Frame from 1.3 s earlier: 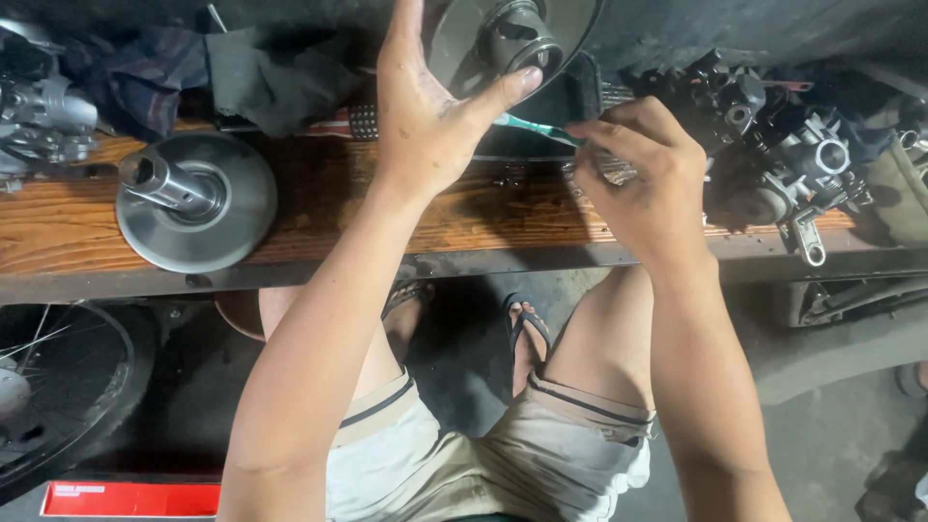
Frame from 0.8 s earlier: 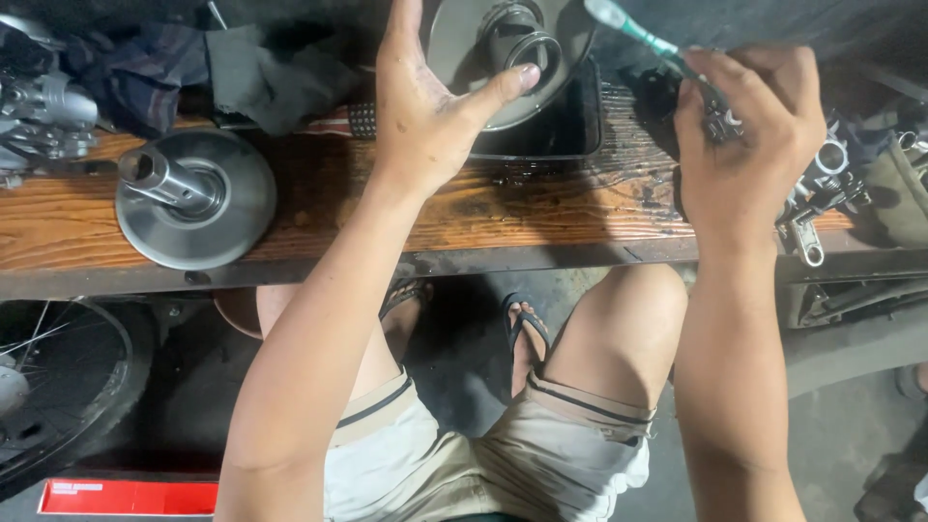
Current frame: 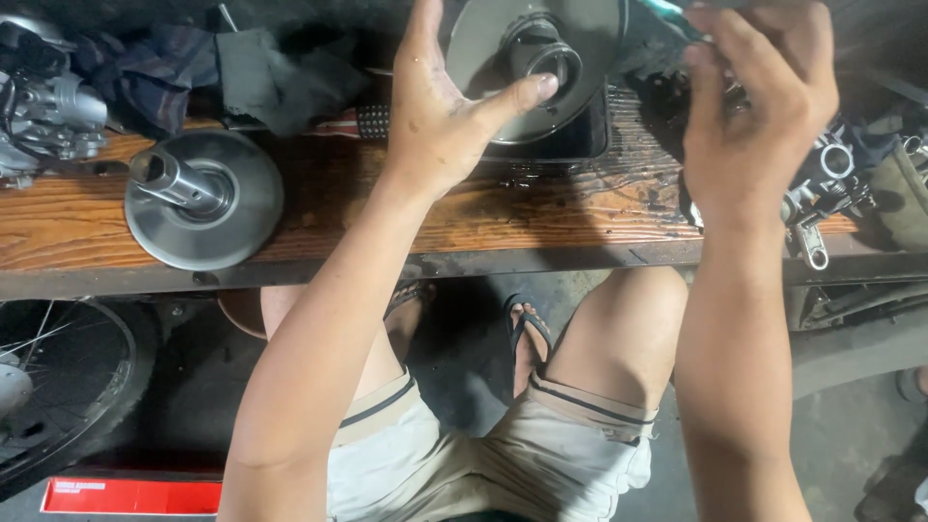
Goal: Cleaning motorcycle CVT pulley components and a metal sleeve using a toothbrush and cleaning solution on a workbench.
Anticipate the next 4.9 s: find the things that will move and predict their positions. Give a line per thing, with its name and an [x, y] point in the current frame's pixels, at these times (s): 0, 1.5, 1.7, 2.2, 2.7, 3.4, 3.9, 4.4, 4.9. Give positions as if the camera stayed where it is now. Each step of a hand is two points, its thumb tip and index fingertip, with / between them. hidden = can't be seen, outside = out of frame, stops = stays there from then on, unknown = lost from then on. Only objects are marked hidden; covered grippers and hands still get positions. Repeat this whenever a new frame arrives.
gray pulley half with short slotted hub: [534, 52] [515, 33] [504, 31] [498, 28] [514, 24] [487, 24] [529, 54] [570, 85] [579, 87]
green and white toothbrush: [684, 23] [591, 149] [624, 125] [592, 117] [600, 113] [627, 125] [598, 136] stops
left hand: [553, 78]/outside [539, 72]/outside [535, 68]/outside [527, 72]/outside [539, 74]/outside [512, 50]/outside [558, 98]/[510, 13] [557, 139]/[551, 42] [470, 84]/[449, 38]
right hand: [703, 32]/[691, 12] [617, 155]/[600, 138] [655, 147]/[640, 124] [623, 146]/[616, 117] [608, 140]/[614, 111] [650, 134]/[639, 124] [637, 68]/[660, 12] [631, 97]/[606, 58] [649, 123]/[625, 76]

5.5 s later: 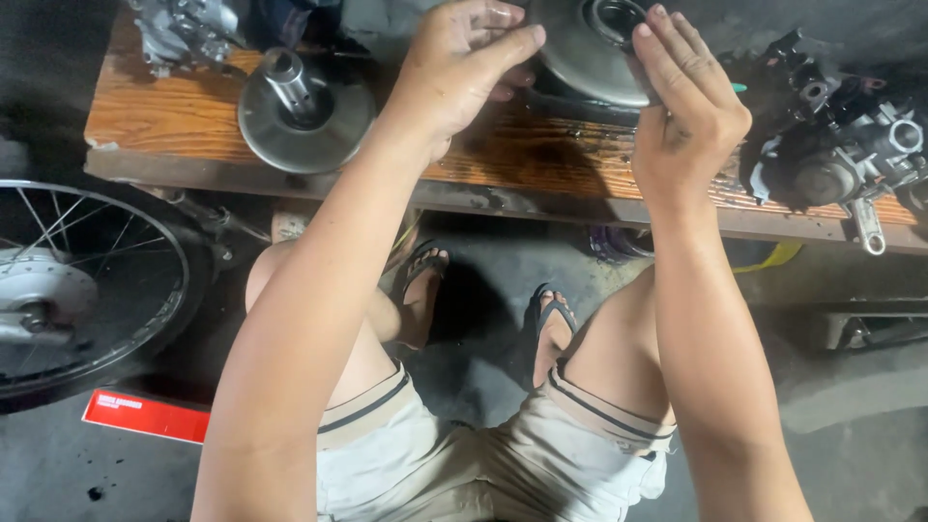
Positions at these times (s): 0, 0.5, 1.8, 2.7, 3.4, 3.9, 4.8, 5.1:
gray pulley half with short slotted hub: [602, 35] [509, 64] [471, 110] [452, 133] stops
green and white toothbrush: [652, 99] [652, 99] [652, 99] [652, 99] [652, 99] [672, 96] [706, 70] [705, 73]
dark metal sleeve: hidden hidden [568, 43] [568, 43] [568, 43] [572, 45] [591, 66] [594, 73]
left hand: [539, 34]/[527, 25] [446, 74]/[434, 51] [478, 136]/[437, 77] [475, 140]/[442, 106] [560, 87]/[551, 30] [570, 59]/[576, 17] [606, 80]/[608, 44] [612, 90]/[620, 47]
right hand: [672, 75]/[635, 34] [552, 67]/[564, 56] [507, 123]/[534, 143] [526, 135]/[516, 133] [705, 57]/[709, 36] [706, 58]/[710, 82] [774, 52]/[760, 72] [763, 59]/[747, 73]

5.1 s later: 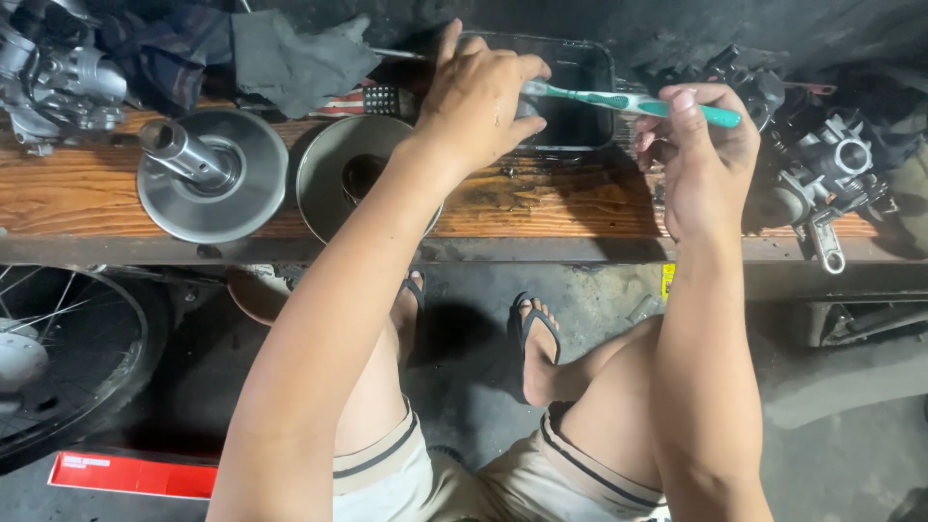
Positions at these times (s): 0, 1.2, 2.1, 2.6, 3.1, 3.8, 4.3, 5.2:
green and white toothbrush: [632, 103] [646, 119] [638, 112] [613, 110] [652, 96] [659, 107] [652, 93] [634, 129]
dark metal sleeve: [521, 104] [529, 91] [508, 69] [523, 66] [530, 78] [546, 54] [553, 62] [539, 55]
left hand: [541, 122]/[544, 76] [550, 115]/[531, 62] [547, 75]/[516, 43] [554, 69]/[527, 32] [539, 97]/[540, 41] [550, 83]/[556, 15] [561, 67]/[560, 13] [546, 65]/[530, 15]
right hand: [684, 93]/[672, 106] [683, 102]/[669, 115] [677, 119]/[678, 145] [632, 135]/[647, 157] [685, 115]/[684, 129] [711, 108]/[691, 129] [709, 105]/[688, 120] [677, 111]/[662, 125]

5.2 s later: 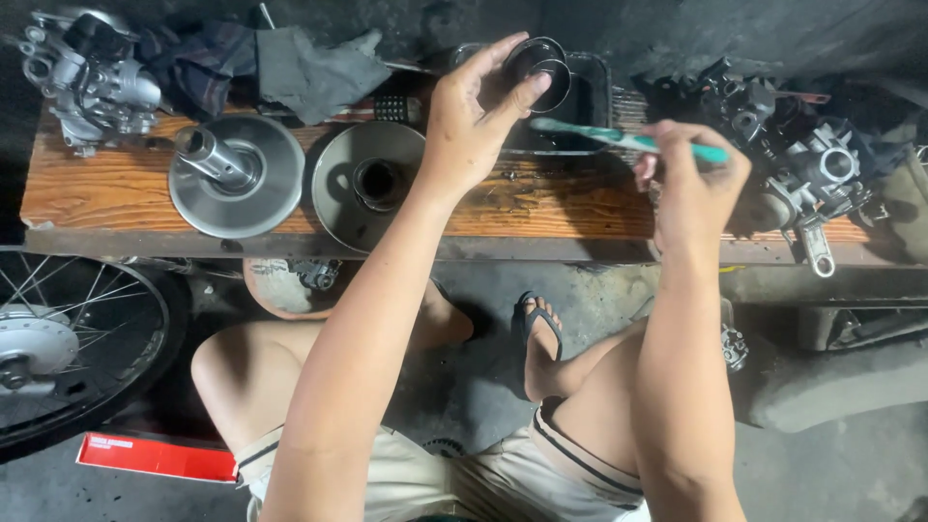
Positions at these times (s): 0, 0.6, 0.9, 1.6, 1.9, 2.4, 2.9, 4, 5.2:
green and white toothbrush: [629, 139] [637, 104] [632, 103] [665, 117] [644, 105] [620, 101] [642, 133] [676, 123] [670, 115]
dark metal sleeve: [536, 74] [539, 91] [544, 101] [530, 84] [535, 90] [542, 98] [536, 83] [541, 91] [534, 79]
left hand: [542, 84]/[528, 37] [546, 96]/[532, 41] [547, 98]/[530, 33] [534, 83]/[530, 42] [536, 88]/[536, 41] [543, 97]/[525, 28] [541, 94]/[534, 37] [544, 90]/[535, 64] [548, 101]/[531, 41]
right hand: [666, 124]/[652, 138] [688, 107]/[666, 116] [684, 106]/[668, 116] [706, 112]/[697, 126] [697, 107]/[677, 119] [671, 104]/[651, 111] [678, 115]/[663, 139] [720, 111]/[713, 137] [713, 106]/[702, 137]

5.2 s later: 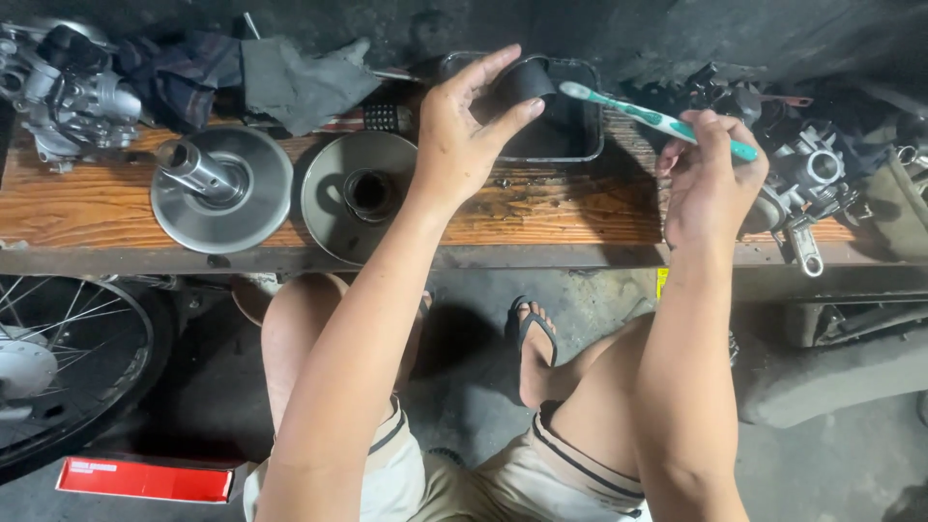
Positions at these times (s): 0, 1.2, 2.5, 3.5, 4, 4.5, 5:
green and white toothbrush: [660, 120] [658, 118] [632, 134] [621, 143] [620, 137] [648, 128] [669, 116]
dark metal sleeve: [525, 87] [519, 79] [524, 86] [519, 107] [526, 103] [519, 77] [527, 83]
left hand: [539, 108]/[520, 49] [530, 114]/[527, 80] [543, 116]/[511, 45] [529, 135]/[545, 74] [535, 135]/[545, 65] [530, 93]/[524, 50] [538, 107]/[510, 62]
right hand: [702, 111]/[692, 142] [699, 111]/[692, 131] [684, 115]/[672, 141] [663, 115]/[669, 168] [655, 118]/[669, 156] [687, 112]/[683, 144] [721, 111]/[715, 142]

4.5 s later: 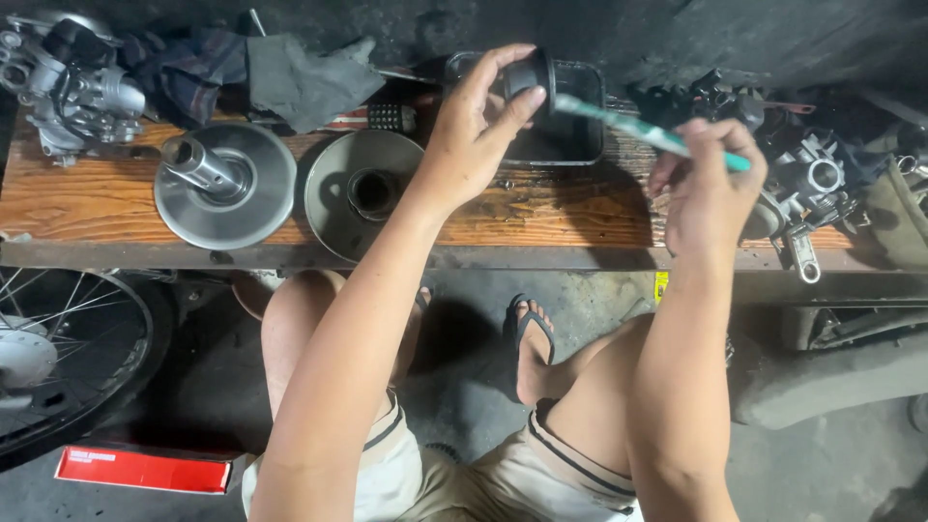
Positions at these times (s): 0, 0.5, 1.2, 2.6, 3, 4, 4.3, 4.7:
green and white toothbrush: [652, 133] [675, 122] [632, 119] [597, 133] stops
dark metal sleeve: [528, 81] [535, 87] [531, 97] [546, 89] [542, 95] [453, 125] [446, 128] [443, 123]
left hand: [538, 98]/[533, 55] [545, 112]/[518, 66] [547, 124]/[509, 47] [555, 109]/[533, 45] [542, 101]/[547, 64] [342, 106]/[319, 59] [328, 103]/[297, 45] [287, 84]/[291, 64]
right hand: [693, 120]/[688, 152] [727, 120]/[720, 151] [676, 127]/[669, 150] [581, 140]/[602, 89] [541, 120]/[566, 72] [430, 141]/[448, 77] [423, 144]/[443, 80] [419, 140]/[442, 77]

